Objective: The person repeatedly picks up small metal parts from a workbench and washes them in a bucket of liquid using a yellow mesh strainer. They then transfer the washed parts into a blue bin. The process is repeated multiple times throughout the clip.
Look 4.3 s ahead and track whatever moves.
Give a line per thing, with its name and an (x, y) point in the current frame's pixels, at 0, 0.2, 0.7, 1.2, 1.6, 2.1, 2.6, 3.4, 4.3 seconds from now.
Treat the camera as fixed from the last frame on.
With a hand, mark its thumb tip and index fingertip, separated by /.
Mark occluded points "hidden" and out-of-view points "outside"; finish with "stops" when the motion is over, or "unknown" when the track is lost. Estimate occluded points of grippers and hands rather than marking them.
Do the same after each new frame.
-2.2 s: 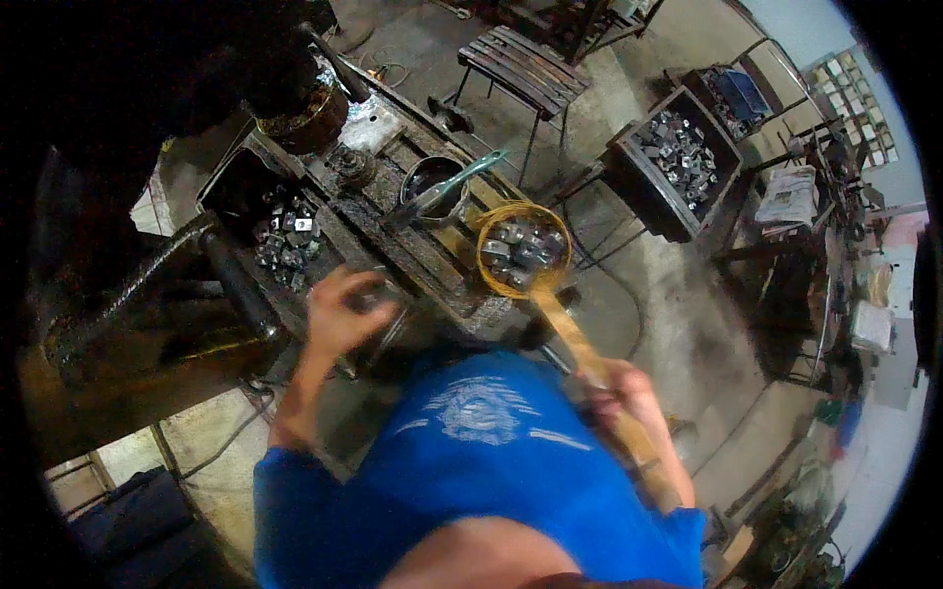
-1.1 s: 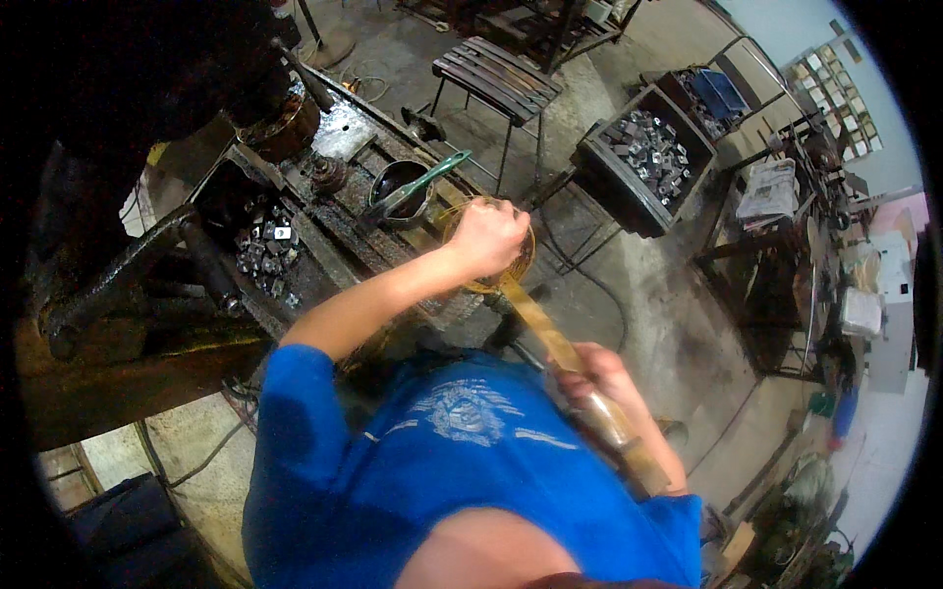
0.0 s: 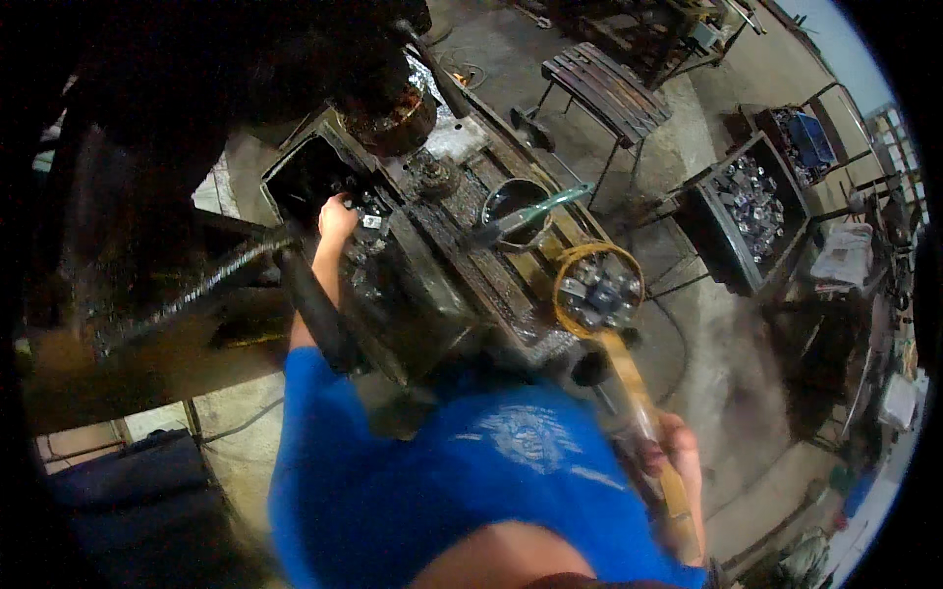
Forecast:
yellow mesh strainer with wooden handle: (598, 292) (599, 294) (600, 306) (594, 301) (596, 299) (597, 298) (596, 294) (601, 292) (615, 316)
handful of small metal parts: hidden hidden hidden hidden hidden hidden hidden (310, 181) (576, 302)
left hand: (351, 208)/(347, 194) (335, 197)/(326, 183) (352, 172)/(344, 161) (353, 168)/(341, 163) (352, 166)/(341, 162) (346, 165)/(334, 162) (343, 163)/(331, 160) (316, 186)/(308, 179) (577, 325)/(573, 290)
right hand: (668, 440)/(640, 424) (671, 441)/(643, 427) (667, 448)/(645, 437) (656, 441)/(631, 443) (655, 450)/(628, 438) (654, 448)/(626, 437) (655, 449)/(623, 436) (655, 447)/(627, 433) (661, 413)/(634, 415)

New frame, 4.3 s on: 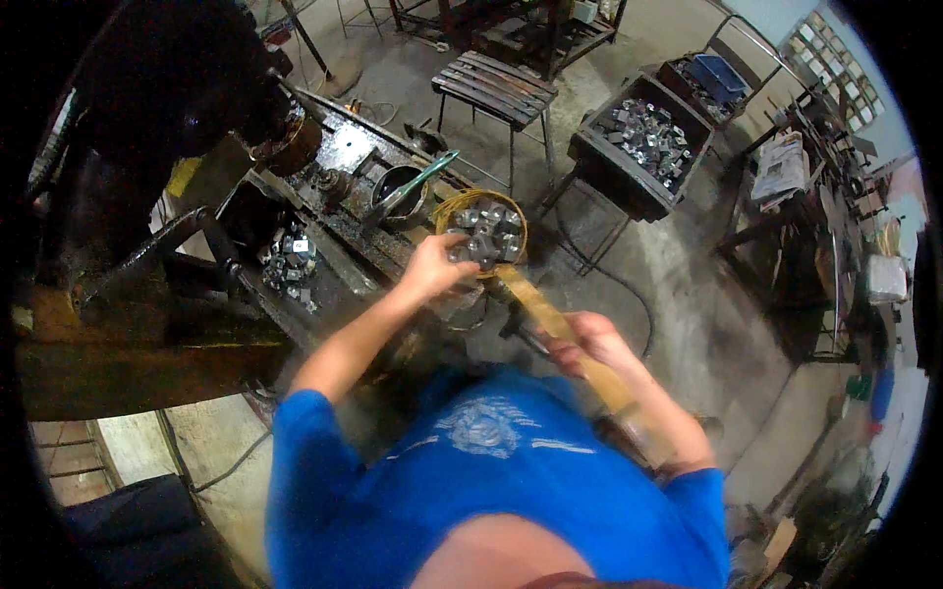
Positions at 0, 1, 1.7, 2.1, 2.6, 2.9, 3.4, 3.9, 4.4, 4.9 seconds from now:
yellow mesh strainer with wooden handle: (485, 236) (495, 233) (489, 236) (482, 237) (531, 237) (678, 334) (735, 561) (708, 574) (690, 560) (670, 561)
left hand: (473, 269)/(465, 242) (479, 222)/(478, 204) (455, 217)/(450, 194) (526, 300)/(554, 309) (576, 336)/(597, 322) (649, 422)/(665, 416) (666, 586)/outside (718, 518)/(723, 520) (698, 530)/(699, 527) (690, 550)/(690, 550)
right hand: (570, 318)/(544, 329) (575, 311)/(547, 323) (583, 332)/(552, 335) (589, 362)/(564, 357) (587, 439)/(567, 410) (616, 526)/(612, 493) outside outside/(658, 587) (641, 575)/(646, 570) (619, 574)/(624, 567)

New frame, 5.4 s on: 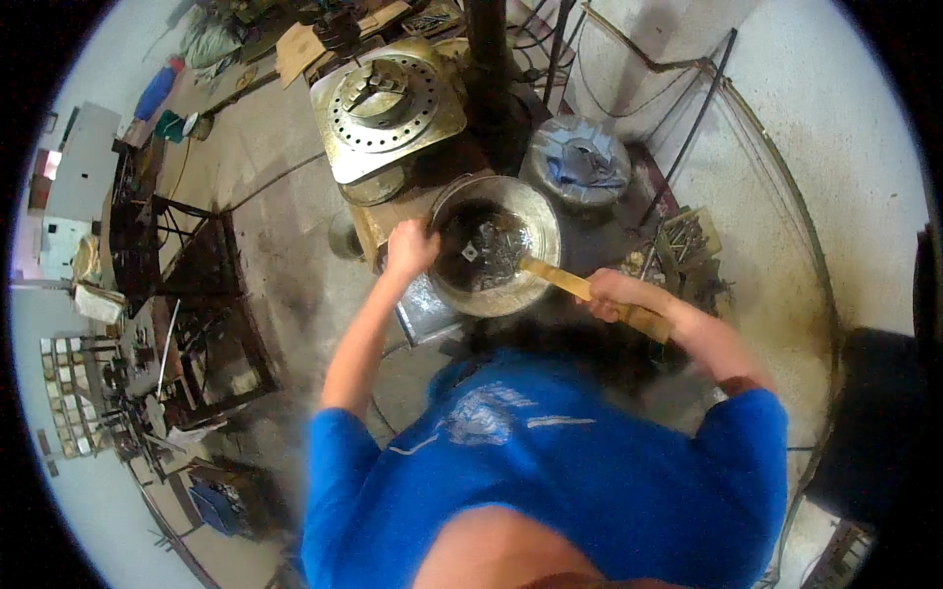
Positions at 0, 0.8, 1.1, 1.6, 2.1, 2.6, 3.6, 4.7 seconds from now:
yellow mesh strainer with wooden handle: (488, 253) (471, 263) (489, 258) (482, 258) (469, 258) (486, 244) stops
right hand: (588, 296)/(583, 304) (545, 311)/(532, 311) (553, 306)/(550, 307) (536, 311)/(537, 315) (538, 308)/(534, 314) (552, 304)/(565, 304) (541, 308)/(540, 309) (552, 291)/(555, 293)

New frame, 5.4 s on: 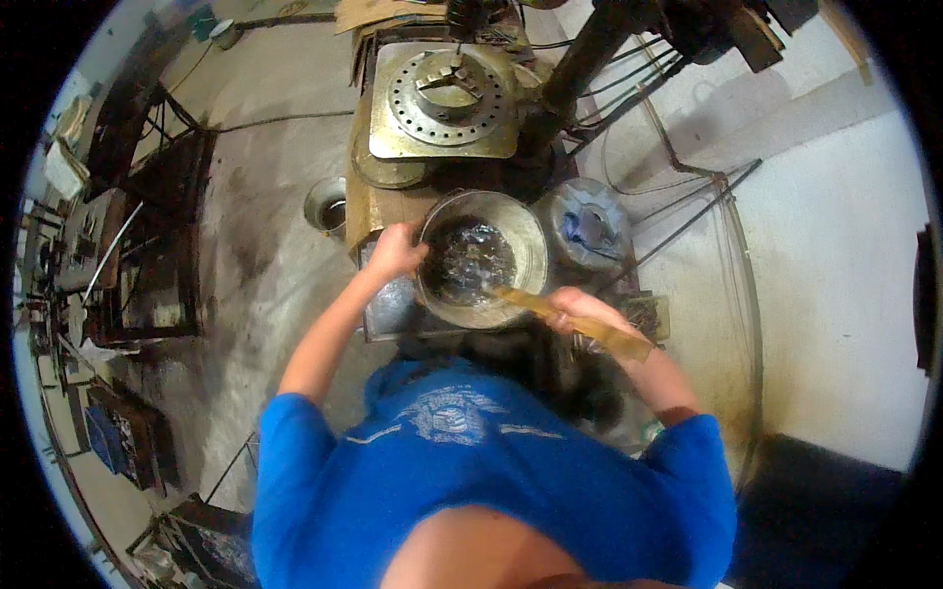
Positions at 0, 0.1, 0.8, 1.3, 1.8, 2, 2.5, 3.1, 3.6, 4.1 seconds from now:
yellow mesh strainer with wooden handle: (473, 268) (473, 266) (442, 251) (465, 267) (479, 273) (477, 269) (467, 265) (467, 267) (481, 271) (478, 268)
metal wash bucket: (482, 259) (479, 258) (456, 245) (462, 243) (484, 265) (484, 265) (484, 265) (461, 244) stops
left hand: (422, 244)/(426, 223) (422, 245)/(425, 224) (403, 239)/(407, 222) (409, 234)/(409, 221) (479, 253)/(487, 215) (702, 454)/(749, 421) (672, 544)/(717, 512) (413, 205)/(401, 204) stops
right hand: (548, 307)/(540, 312) (546, 311)/(541, 315) (499, 317)/(485, 315) (532, 404)/(515, 385) (530, 389)/(518, 384) (534, 387)/(521, 384) (542, 373)/(529, 372) (537, 377)/(526, 370) (544, 406)/(534, 390) (542, 386)/(526, 388)

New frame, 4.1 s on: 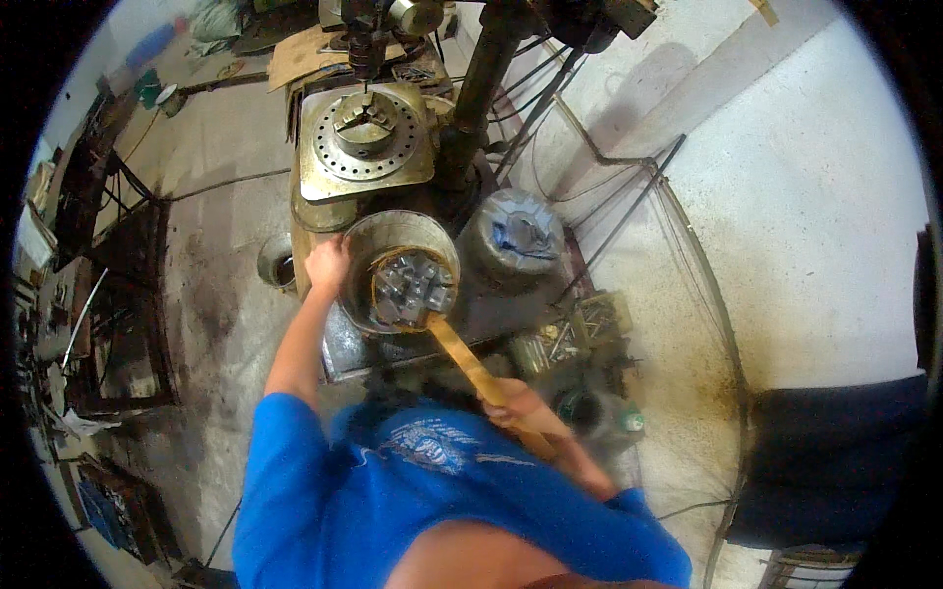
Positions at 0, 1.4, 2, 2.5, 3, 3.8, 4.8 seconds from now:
right hand: (496, 391)/(480, 396) (503, 409)/(482, 396) (504, 408)/(481, 396) (509, 406)/(483, 396) stops

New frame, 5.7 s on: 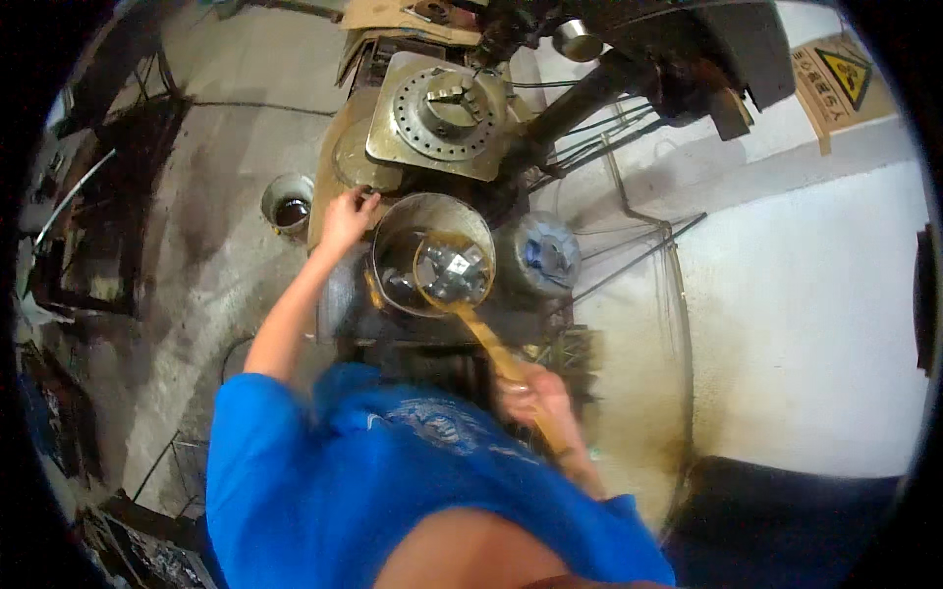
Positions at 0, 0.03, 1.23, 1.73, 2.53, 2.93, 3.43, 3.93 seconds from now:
yellow mesh strainer with wooden handle: (452, 271) (448, 268) (498, 240) (476, 258) (312, 213) (128, 337) (46, 403) hidden
left hand: (376, 201)/(368, 196) (371, 202)/(365, 197) (580, 323)/(592, 340) (557, 328)/(568, 345) (460, 282)/(480, 298) (183, 311)/(205, 317) (58, 377)/(64, 369) (118, 513)/(120, 510)
right hand: (528, 381)/(506, 371) (531, 381)/(506, 369) (621, 388)/(574, 377) (598, 385)/(553, 375) (516, 432)/(454, 388) (152, 364)/(167, 367) unknown

